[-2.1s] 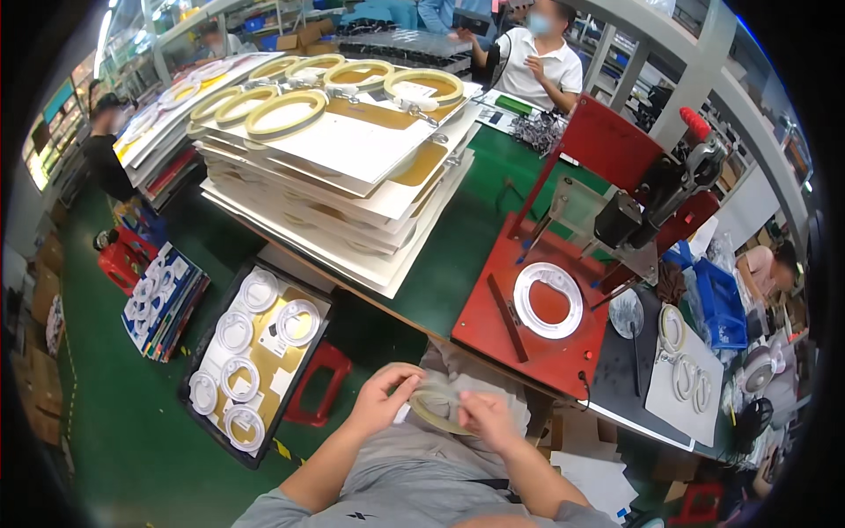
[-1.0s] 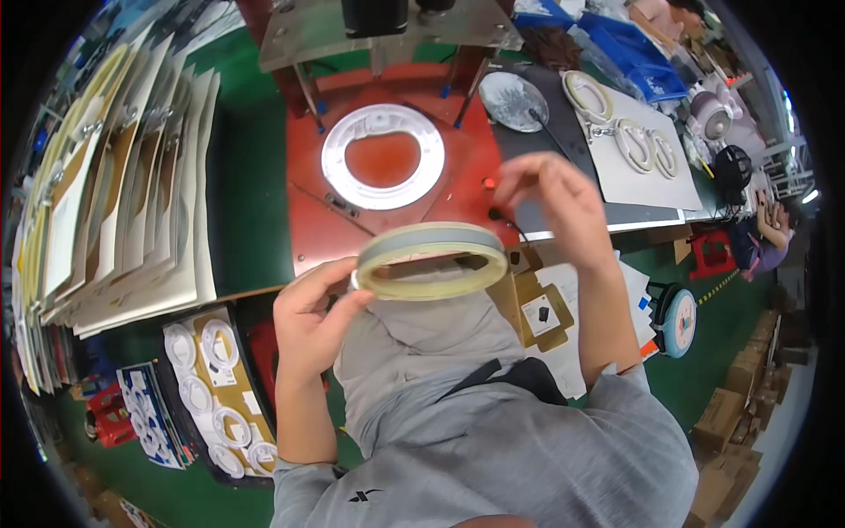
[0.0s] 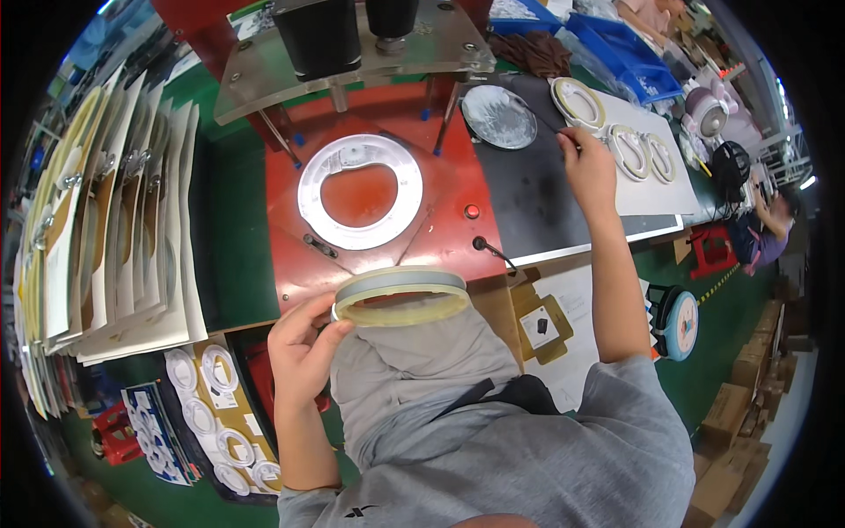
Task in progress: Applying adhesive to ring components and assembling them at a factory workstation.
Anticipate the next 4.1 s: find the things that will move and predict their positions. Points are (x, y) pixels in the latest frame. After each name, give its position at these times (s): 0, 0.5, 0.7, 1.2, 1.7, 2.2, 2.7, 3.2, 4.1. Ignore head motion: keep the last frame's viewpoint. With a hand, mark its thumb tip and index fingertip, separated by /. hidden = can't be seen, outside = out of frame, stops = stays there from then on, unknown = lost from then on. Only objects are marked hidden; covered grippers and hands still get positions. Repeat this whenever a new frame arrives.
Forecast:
yellowish toothed ring with grey strap: (400, 297) (401, 301) (407, 325) (424, 337) (398, 361) (441, 378) (401, 384) (389, 359) (360, 190)
black brush: (544, 124) (545, 146) (557, 143) (495, 227) (411, 279) (507, 367) (576, 154) (533, 142) (521, 172)
left hand: (349, 326)/(339, 293) (346, 328)/(338, 296) (338, 338)/(335, 307) (330, 333)/(325, 302) (316, 351)/(306, 323) (394, 401)/(403, 378) (337, 372)/(318, 350) (309, 356)/(298, 331) (318, 201)/(299, 204)
right hand: (561, 137)/(563, 136) (567, 158)/(570, 156) (573, 156)/(568, 157) (547, 246)/(526, 226) (516, 274)/(488, 258) (539, 340)/(521, 316) (595, 168)/(575, 157) (555, 165)/(555, 158) (352, 249)/(362, 223)

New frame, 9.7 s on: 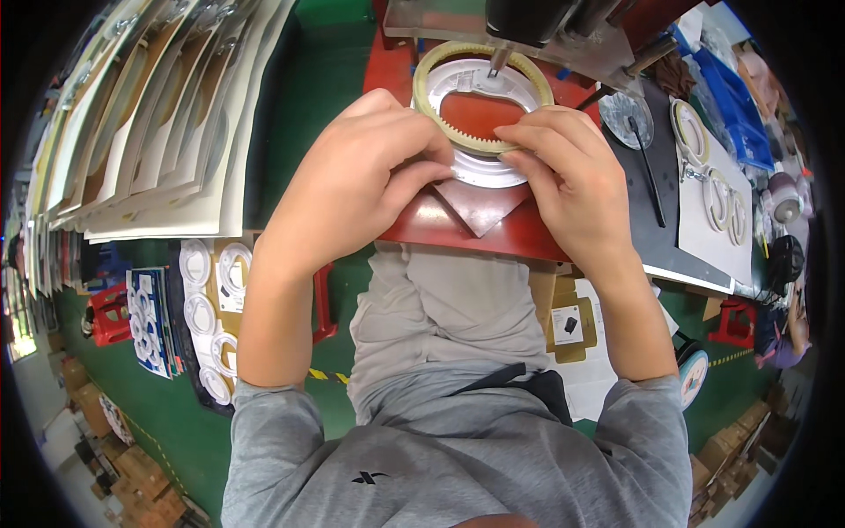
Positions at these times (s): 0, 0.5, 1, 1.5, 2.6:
yellowish toothed ring with grey strap: (483, 98) (483, 98) (491, 106) (486, 120) (487, 127)
left hand: (432, 169)/(436, 155) (423, 187)/(440, 164) (420, 186)/(436, 154) (420, 173)/(420, 145) (429, 111)/(441, 99)
right hand: (513, 158)/(513, 136) (517, 160)/(515, 137) (517, 169)/(512, 149) (498, 177)/(493, 158) (513, 117)/(527, 70)

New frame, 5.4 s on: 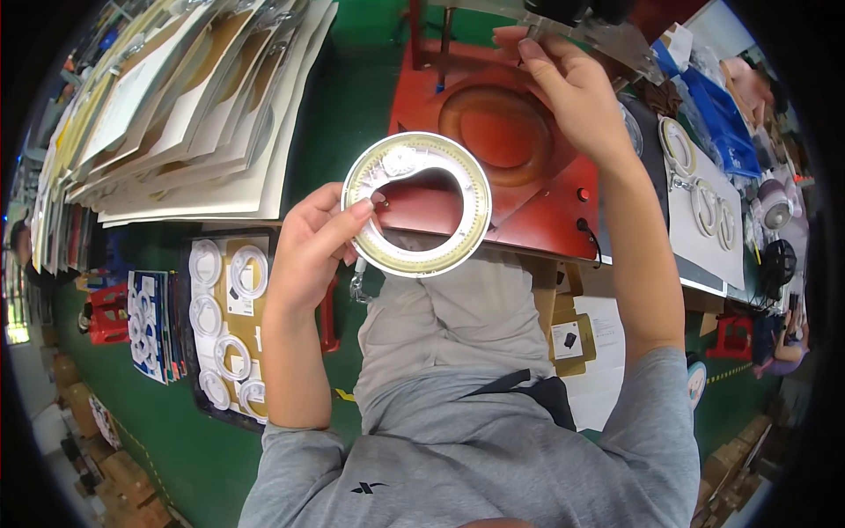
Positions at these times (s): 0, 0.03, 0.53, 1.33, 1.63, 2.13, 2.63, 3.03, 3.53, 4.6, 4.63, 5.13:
yellowish toothed ring with grey strap: (417, 205) (418, 206) (468, 170) (487, 157) (487, 157) (487, 157) (487, 157) (481, 159) (515, 197) (676, 243) (678, 248) (698, 274)
white plastic ring housing: (417, 205) (418, 206) (468, 170) (487, 157) (487, 157) (487, 157) (487, 157) (481, 159) (515, 197) (676, 243) (678, 248) (698, 274)
left hand: (364, 202)/(376, 195) (364, 203)/(377, 196) (428, 161)/(427, 163) (512, 79)/(498, 67) (506, 73)/(504, 67) (503, 70)/(504, 63) (411, 107)/(393, 107) (436, 159)/(415, 150) (452, 205)/(469, 195) (620, 258)/(620, 246) (623, 260)/(624, 249) (662, 308)/(663, 281)
right hand: (522, 46)/(500, 37) (523, 45)/(501, 36) (520, 36)/(497, 32) (517, 43)/(498, 47) (519, 46)/(502, 48) (524, 45)/(507, 41) (560, 132)/(556, 113) (504, 232)/(501, 198) (538, 290)/(562, 254) (632, 304)/(630, 290) (639, 302)/(634, 286) (672, 311)/(676, 292)

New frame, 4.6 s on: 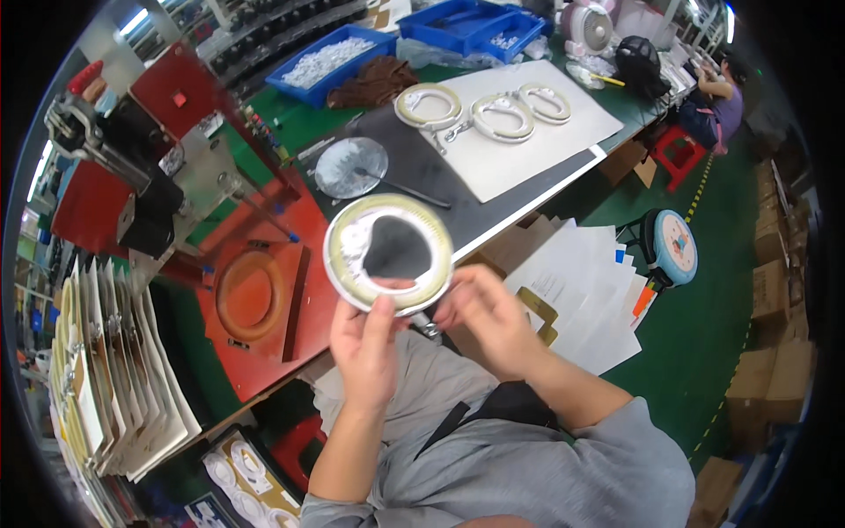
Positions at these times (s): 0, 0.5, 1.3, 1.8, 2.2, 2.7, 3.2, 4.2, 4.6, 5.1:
yellowish toothed ring with grey strap: (388, 255) (479, 218) (580, 131) (577, 116) stops
white plastic ring housing: (388, 255) (479, 218) (580, 131) (577, 116) stops
white plastic ring housing: (250, 463) (250, 463) (250, 463) (250, 463) (250, 463) (250, 463) (250, 463) (201, 377) (245, 299) (249, 294)
left hand: (383, 297)/(388, 280) (489, 275)/(476, 248) (432, 387)/(432, 376) (422, 381)/(423, 374) (424, 381)/(425, 376) (436, 373)/(440, 367) (283, 418)/(286, 410) (247, 422)/(220, 400) (279, 347)/(266, 324) (72, 329)/(65, 327)
right hand: (451, 300)/(444, 286) (514, 260)/(514, 233) (585, 142)/(583, 155) (570, 123)/(583, 122) (518, 134)/(516, 123) (524, 110)/(516, 90) (392, 393)/(390, 396) (337, 449)/(337, 445) (363, 445)/(363, 442) (355, 447)/(354, 444)

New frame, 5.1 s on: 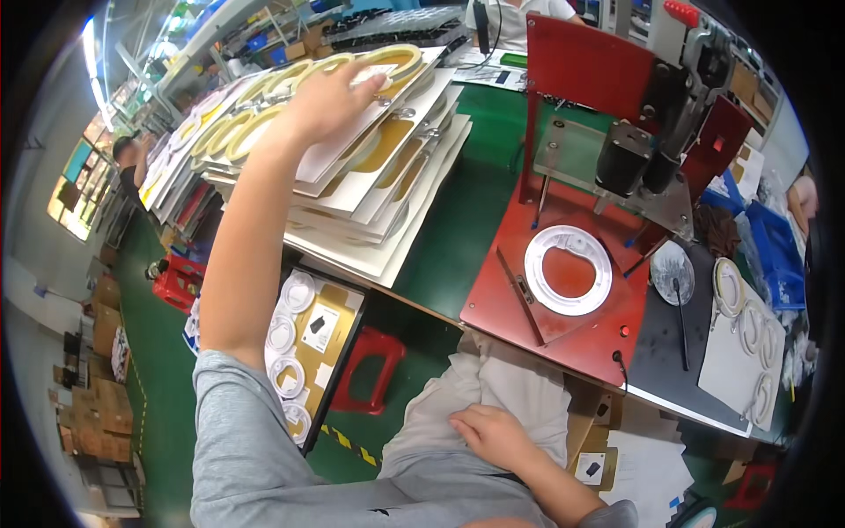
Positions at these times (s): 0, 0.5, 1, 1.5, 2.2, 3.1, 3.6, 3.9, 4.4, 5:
black brush: (681, 325) (681, 325) (681, 325) (681, 325) (694, 304) (697, 312) (651, 362) (592, 348) (622, 440) (706, 317)
yellowish toothed ring with grey strap: (385, 67) (432, 159) (526, 371) (572, 386) (545, 414) (546, 407) (585, 391) (565, 397) (569, 414) (548, 390)
left hand: (378, 77)/(360, 67) (388, 123)/(389, 98) (477, 361)/(500, 327) (507, 399)/(521, 370) (512, 410)/(521, 395) (495, 373)/(512, 354) (532, 350)/(549, 325) (508, 340)/(530, 323) (525, 400)/(551, 382) (493, 367)/(518, 348)
right hand: (456, 426)/(456, 422) (467, 416)/(464, 410) (542, 384)/(542, 373) (579, 392)/(596, 373) (693, 322)/(698, 322) (703, 343)/(699, 337) (673, 388)/(676, 368) (650, 379)/(646, 360) (664, 451)/(665, 440) (704, 336)/(703, 323)

